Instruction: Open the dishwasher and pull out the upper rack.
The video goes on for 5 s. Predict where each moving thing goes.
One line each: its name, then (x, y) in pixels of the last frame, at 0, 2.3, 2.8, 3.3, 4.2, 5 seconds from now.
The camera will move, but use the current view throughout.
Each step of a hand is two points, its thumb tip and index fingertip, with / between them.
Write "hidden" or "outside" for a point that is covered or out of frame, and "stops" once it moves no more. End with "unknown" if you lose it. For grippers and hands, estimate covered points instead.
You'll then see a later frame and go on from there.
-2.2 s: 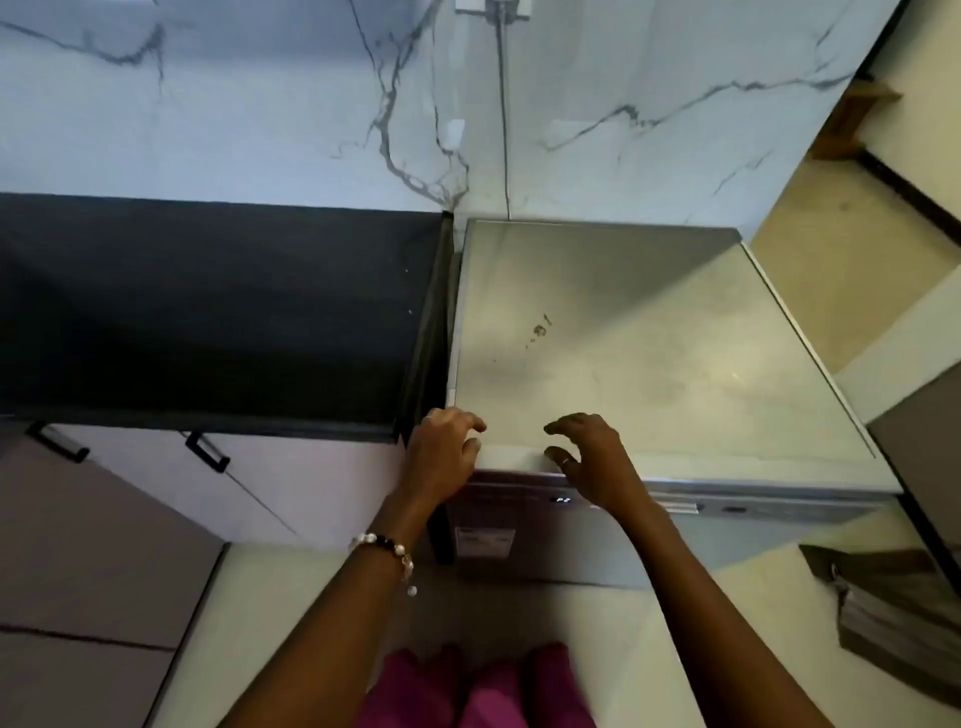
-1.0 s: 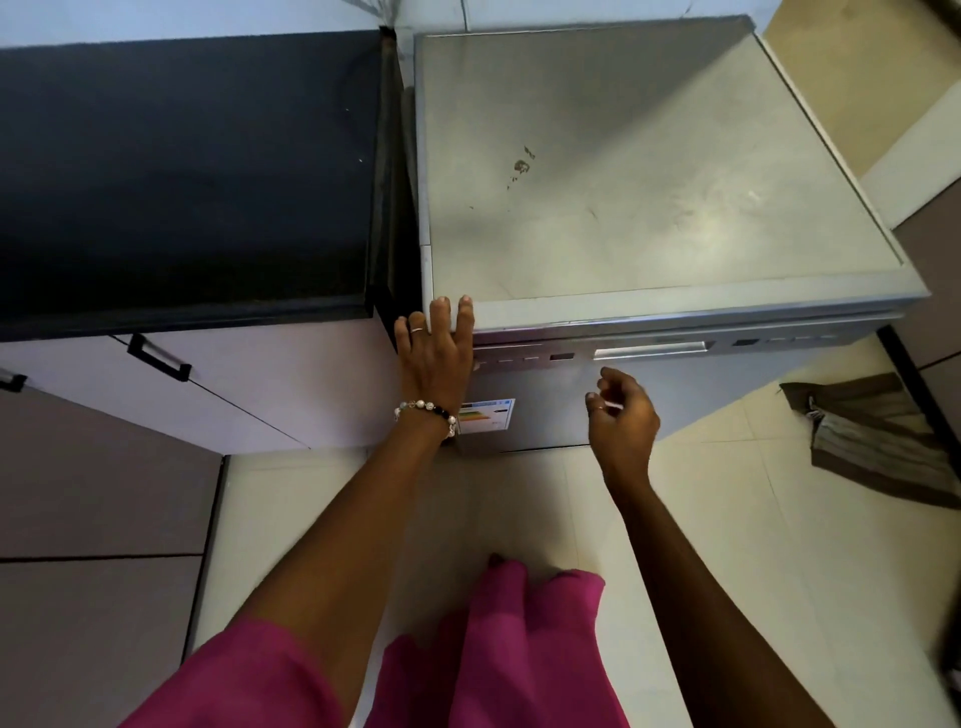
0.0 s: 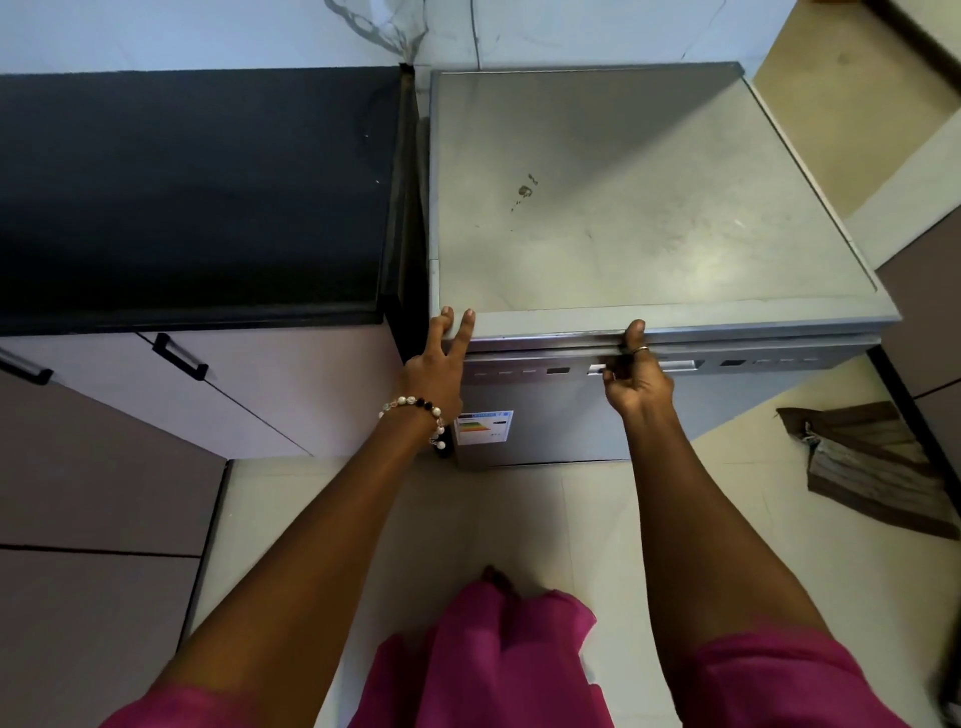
steel dishwasher door: (653, 393) (591, 590) stops
upper wire dishwasher rack: hidden hidden hidden (626, 384) (596, 358) (642, 434)
left hand: (442, 389)/(470, 308) outside/(523, 713) outside/(537, 721) (550, 507)/(555, 498) (532, 398)/(539, 381) (554, 515)/(552, 507)
right hand: (627, 319)/(625, 344) outside/(617, 719) outside (643, 524)/(633, 513) (626, 396)/(628, 375) (669, 507)/(661, 495)

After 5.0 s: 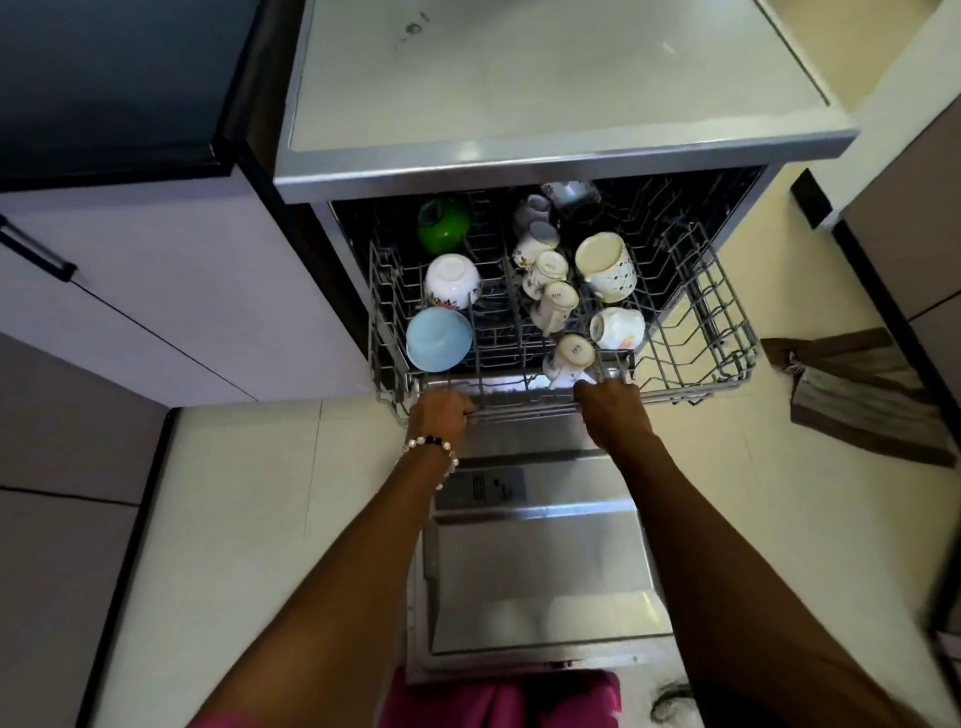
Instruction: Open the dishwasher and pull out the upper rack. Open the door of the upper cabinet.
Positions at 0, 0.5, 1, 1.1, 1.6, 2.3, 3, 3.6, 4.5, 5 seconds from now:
upper wire dishwasher rack: (548, 300) (554, 343) (560, 383) (558, 385) (556, 386) (563, 403) stops
left hand: (459, 411)/(461, 406) (462, 482)/(468, 479) (466, 552)/(474, 547) (465, 554)/(473, 550) (447, 577)/(472, 551) (224, 502)/(261, 481) unknown
right hand: (591, 395)/(585, 386) (597, 509)/(596, 490) (608, 600)/(607, 567) (606, 595)/(607, 565) (608, 570)/(592, 546) (421, 484)/(389, 483) unknown

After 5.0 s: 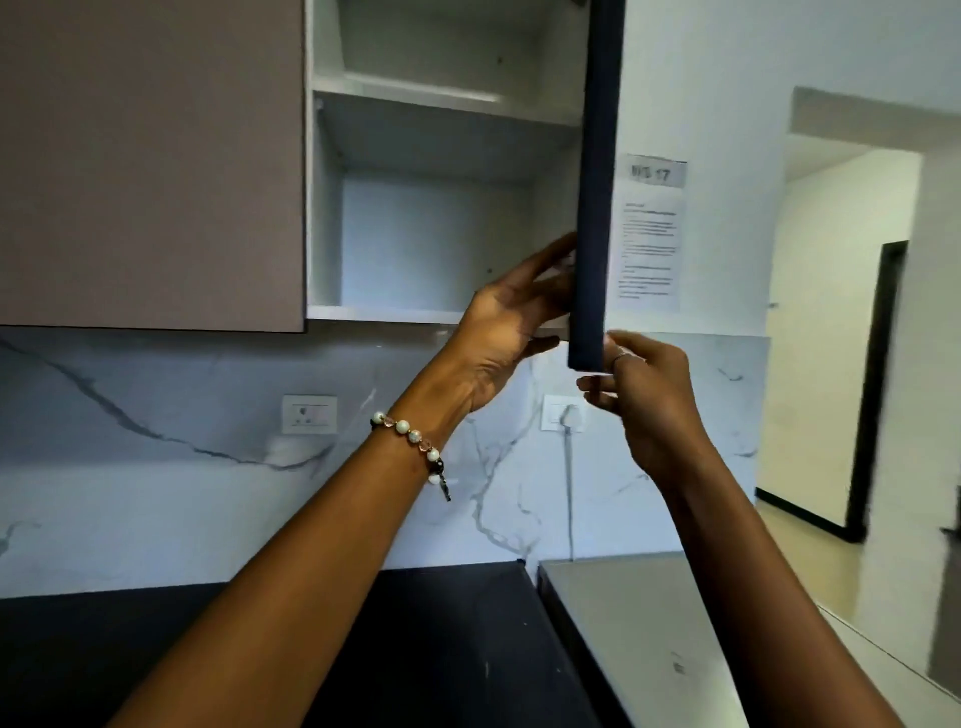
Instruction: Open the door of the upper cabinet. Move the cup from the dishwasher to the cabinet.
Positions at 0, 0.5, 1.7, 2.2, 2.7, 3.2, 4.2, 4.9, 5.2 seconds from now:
brown cabinet door with drawing: (598, 173) (730, 153) (706, 188) stops
white mug with red flowers: outside outside outside outside outside outside outside (514, 403) (475, 292)
dark blue mug: outside outside outside outside outside outside outside (645, 429) (575, 315)
left hand: (569, 283)/(573, 247) (771, 346)/(807, 281) (927, 707)/(948, 696) outside outside outside outside (528, 393)/(479, 344) (496, 270)/(444, 237)
right hand: (598, 337)/(589, 334) (834, 342)/(829, 335) outside outside outside outside outside (646, 424)/(650, 381) (573, 304)/(587, 275)

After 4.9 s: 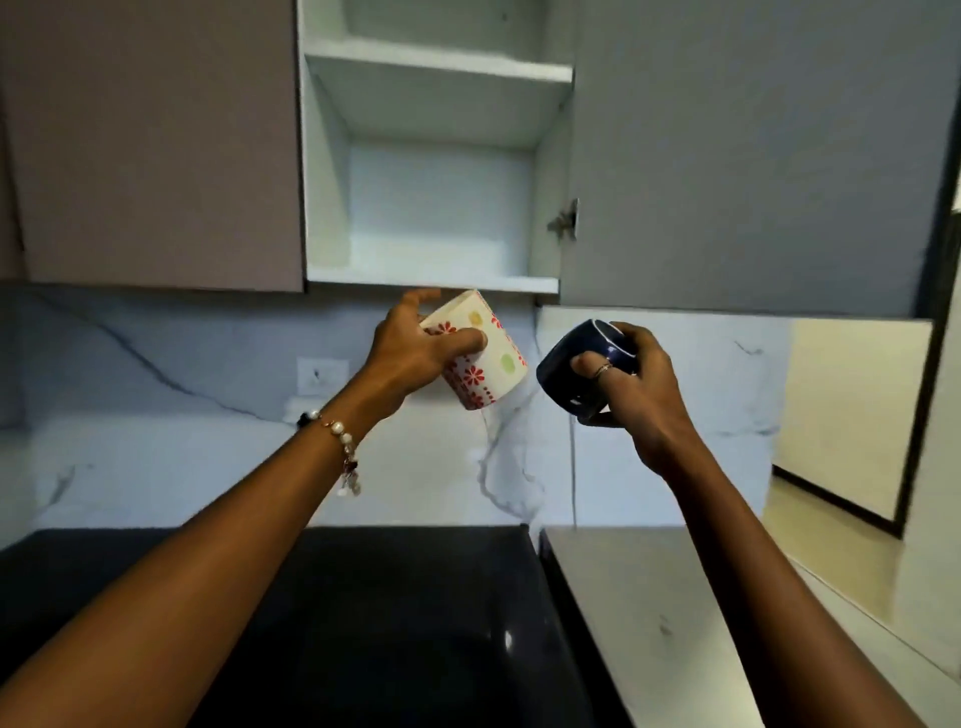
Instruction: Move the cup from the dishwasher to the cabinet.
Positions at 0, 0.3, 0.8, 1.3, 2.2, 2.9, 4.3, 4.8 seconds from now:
white mug with red flowers: (476, 350) (449, 244) (445, 223) (480, 249) (495, 257) (499, 254) (491, 254) (491, 254)
dark blue mug: (586, 369) (540, 267) (512, 229) (518, 257) stops
left hand: (479, 336)/(440, 292) (461, 221)/(416, 191) (465, 202)/(435, 177) (498, 238)/(482, 222) (509, 245)/(494, 242) (488, 246)/(498, 250) (512, 258)/(524, 255) (733, 556)/(757, 551)
right hand: (581, 362)/(598, 326) (536, 254)/(555, 227) (501, 213)/(519, 198) (502, 248)/(513, 245) (506, 254)/(519, 253) (516, 267)/(525, 257) (549, 279)/(539, 277) (813, 564)/(798, 556)

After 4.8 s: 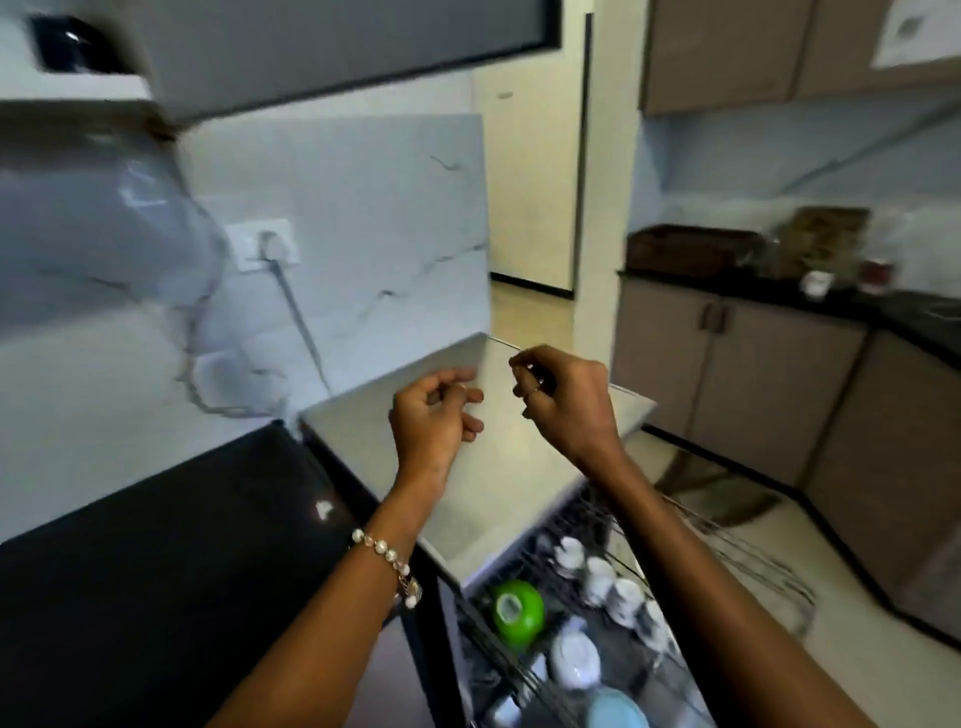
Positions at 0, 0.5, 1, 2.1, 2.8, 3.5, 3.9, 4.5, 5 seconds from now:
cream mug with black pattern: hidden (692, 556) (677, 559) (672, 551) (523, 536) outside outside outside outside
small white cup: hidden (748, 599) (721, 605) (721, 572) (615, 482) outside outside outside outside
left hand: (460, 388)/(478, 375) (644, 580)/(661, 580) (678, 582)/(656, 537) (685, 570)/(658, 523) (542, 538)/(504, 474) outside outside outside outside
right hand: (520, 369)/(510, 365) (769, 588)/(756, 581) (711, 618)/(726, 602) (721, 572)/(726, 558) (585, 482)/(617, 443) outside/(47, 147) outside outside outside

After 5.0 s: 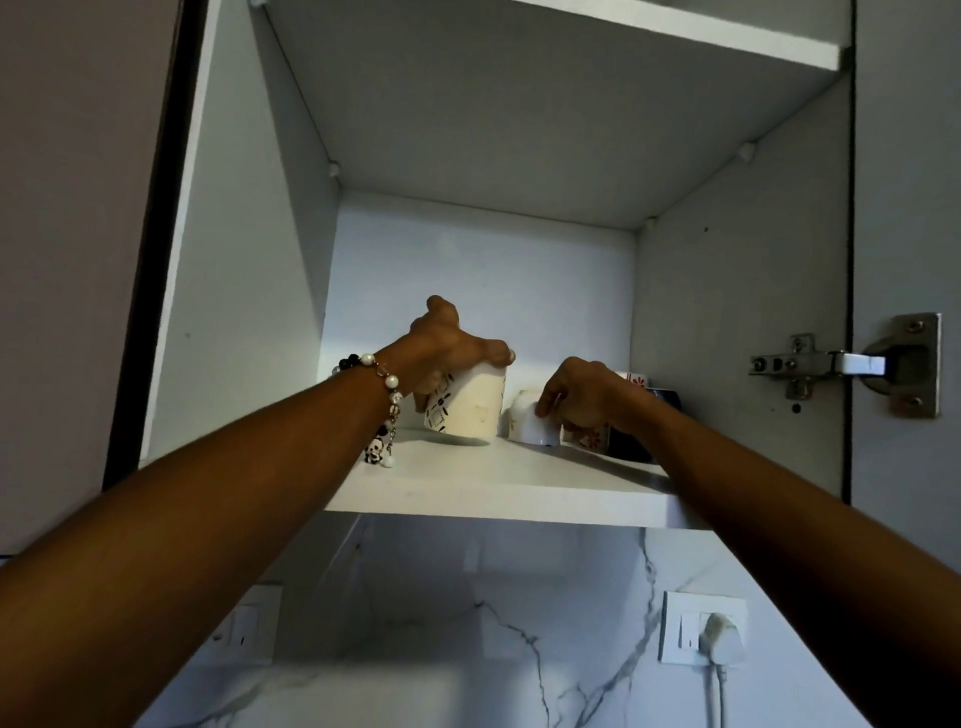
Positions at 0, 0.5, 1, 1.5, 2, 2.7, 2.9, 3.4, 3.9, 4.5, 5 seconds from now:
dark blue mug: (649, 420) (649, 420) (696, 434) (690, 431) (690, 432) (698, 431) (709, 431) (709, 431) hidden hidden hidden
cream mug with black pattern: (467, 401) (512, 408) (611, 422) (630, 413) (640, 413) (651, 419) (663, 419) (663, 419) hidden hidden hidden
small white cup: (533, 417) (562, 428) (562, 428) (562, 428) (562, 428) (562, 428) (562, 428) (562, 428) hidden hidden hidden
left hand: (512, 350)/(452, 315) (552, 359)/(494, 336) (684, 360)/(615, 366) (639, 383)/(606, 390) (607, 401)/(641, 421) (606, 405)/(643, 397) (636, 401)/(667, 404) unknown
right hand: (558, 418)/(540, 414) (623, 416)/(615, 384) (698, 395)/(670, 372) (702, 397)/(683, 379) (720, 413)/(707, 381) (723, 444)/(721, 388) (822, 531)/(798, 456) unknown

